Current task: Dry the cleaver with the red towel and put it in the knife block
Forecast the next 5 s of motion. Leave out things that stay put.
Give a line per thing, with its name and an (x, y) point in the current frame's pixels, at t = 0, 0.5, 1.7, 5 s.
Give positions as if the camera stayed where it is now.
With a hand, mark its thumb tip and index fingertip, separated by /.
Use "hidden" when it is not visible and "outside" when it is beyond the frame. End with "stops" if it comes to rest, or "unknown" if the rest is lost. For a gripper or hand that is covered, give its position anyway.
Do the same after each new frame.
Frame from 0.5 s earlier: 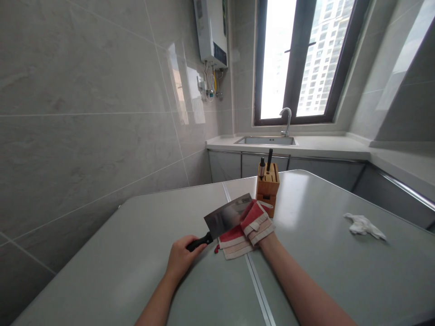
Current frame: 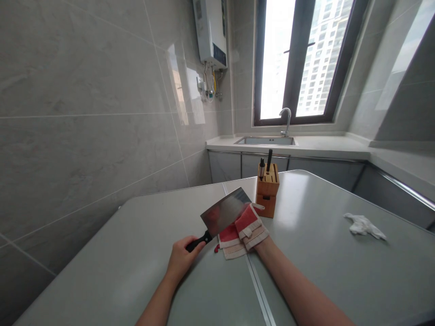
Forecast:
steel cleaver with black handle: (220, 217) (229, 215) (231, 216) (229, 220)
red towel with beige border: hidden (231, 241) (226, 243) (240, 234)
left hand: (204, 242)/(202, 245) (213, 250)/(211, 249) (217, 254)/(220, 252) (212, 247)/(218, 246)

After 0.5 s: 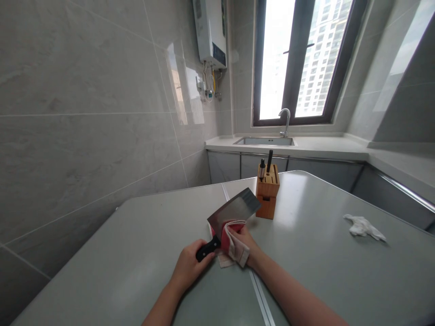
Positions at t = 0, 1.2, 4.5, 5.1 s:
red towel with beige border: (231, 243) (226, 245) (240, 236) (237, 238)
left hand: (213, 252)/(210, 251) (217, 257)/(219, 254) (212, 250)/(218, 248) (212, 249)/(217, 249)
right hand: (227, 227)/(226, 227) (223, 237)/(221, 234) (238, 216)/(234, 218) (235, 220)/(234, 221)

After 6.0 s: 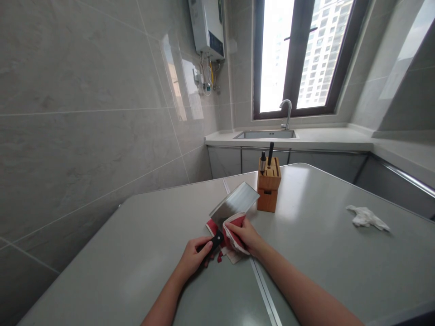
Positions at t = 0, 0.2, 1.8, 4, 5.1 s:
red towel with beige border: (234, 235) (233, 236) (242, 231) (231, 239) (230, 239)
left hand: (213, 242)/(219, 240) (213, 243)/(219, 240) (215, 245)/(219, 245) (219, 258)/(218, 246) (216, 254)/(218, 249)

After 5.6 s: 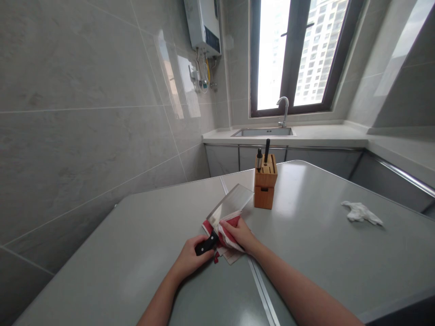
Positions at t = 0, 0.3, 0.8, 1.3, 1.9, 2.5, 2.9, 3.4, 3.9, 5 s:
left hand: (213, 251)/(214, 247) (214, 252)/(214, 246) (210, 245)/(215, 245) (216, 256)/(216, 251) (217, 258)/(217, 254) (217, 258)/(213, 258) (214, 252)/(213, 253) (211, 250)/(213, 244) (214, 250)/(215, 244) (214, 247)/(215, 238)
right hand: (223, 220)/(224, 223) (223, 221)/(224, 222) (228, 216)/(226, 218) (227, 217)/(225, 217) (229, 213)/(229, 217) (232, 210)/(228, 211) (230, 212)/(229, 214) (228, 216)/(227, 217) (225, 221)/(224, 218) (221, 228)/(221, 220)

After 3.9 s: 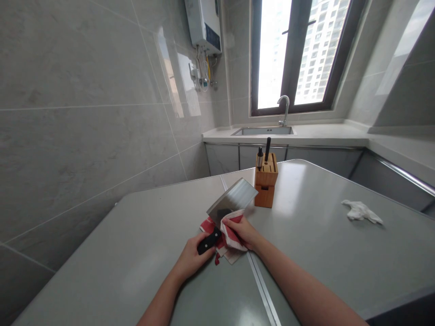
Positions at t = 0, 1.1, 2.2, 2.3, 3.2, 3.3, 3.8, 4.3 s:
steel cleaver with black handle: (228, 206) (224, 204) (227, 204) (226, 204) (218, 202) (215, 202) stops
left hand: (215, 248)/(216, 242) (215, 245)/(215, 236) (213, 246)/(216, 236) (212, 245)/(215, 236) (207, 239)/(207, 230) stops
right hand: (225, 220)/(224, 217) (222, 226)/(222, 218) (222, 223)/(223, 218) (222, 223)/(223, 218) (223, 221)/(221, 219) (223, 220)/(222, 219) (230, 214)/(227, 211) (238, 203)/(232, 205)

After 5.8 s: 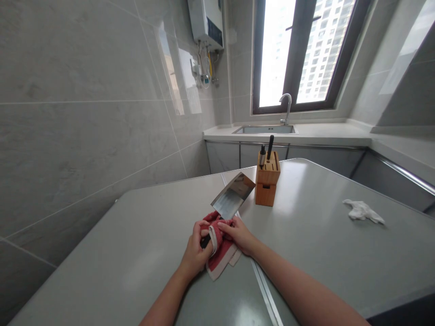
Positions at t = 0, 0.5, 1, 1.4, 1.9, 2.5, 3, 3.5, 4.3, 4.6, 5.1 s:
steel cleaver with black handle: (229, 202) (230, 201) (226, 200) (228, 200) (231, 201) (230, 201) (232, 201) (231, 201) (222, 197) (225, 195) (225, 194)
left hand: (216, 238)/(212, 225) (210, 232)/(218, 237) (216, 236)/(222, 228) (213, 244)/(222, 231) (206, 235)/(217, 243) (205, 233)/(215, 241) (204, 233)/(214, 242) (208, 233)/(213, 239) (207, 231)/(207, 234) (210, 233)/(212, 233) (218, 245)/(219, 228)
right hand: (220, 224)/(222, 223) (223, 219)/(223, 223) (216, 238)/(216, 223) (215, 234)/(214, 230) (217, 229)/(214, 229) (217, 227)/(214, 227) (217, 229)/(215, 230) (217, 229)/(216, 232) (220, 228)/(217, 224) (220, 224)/(219, 223) (219, 233)/(219, 218)

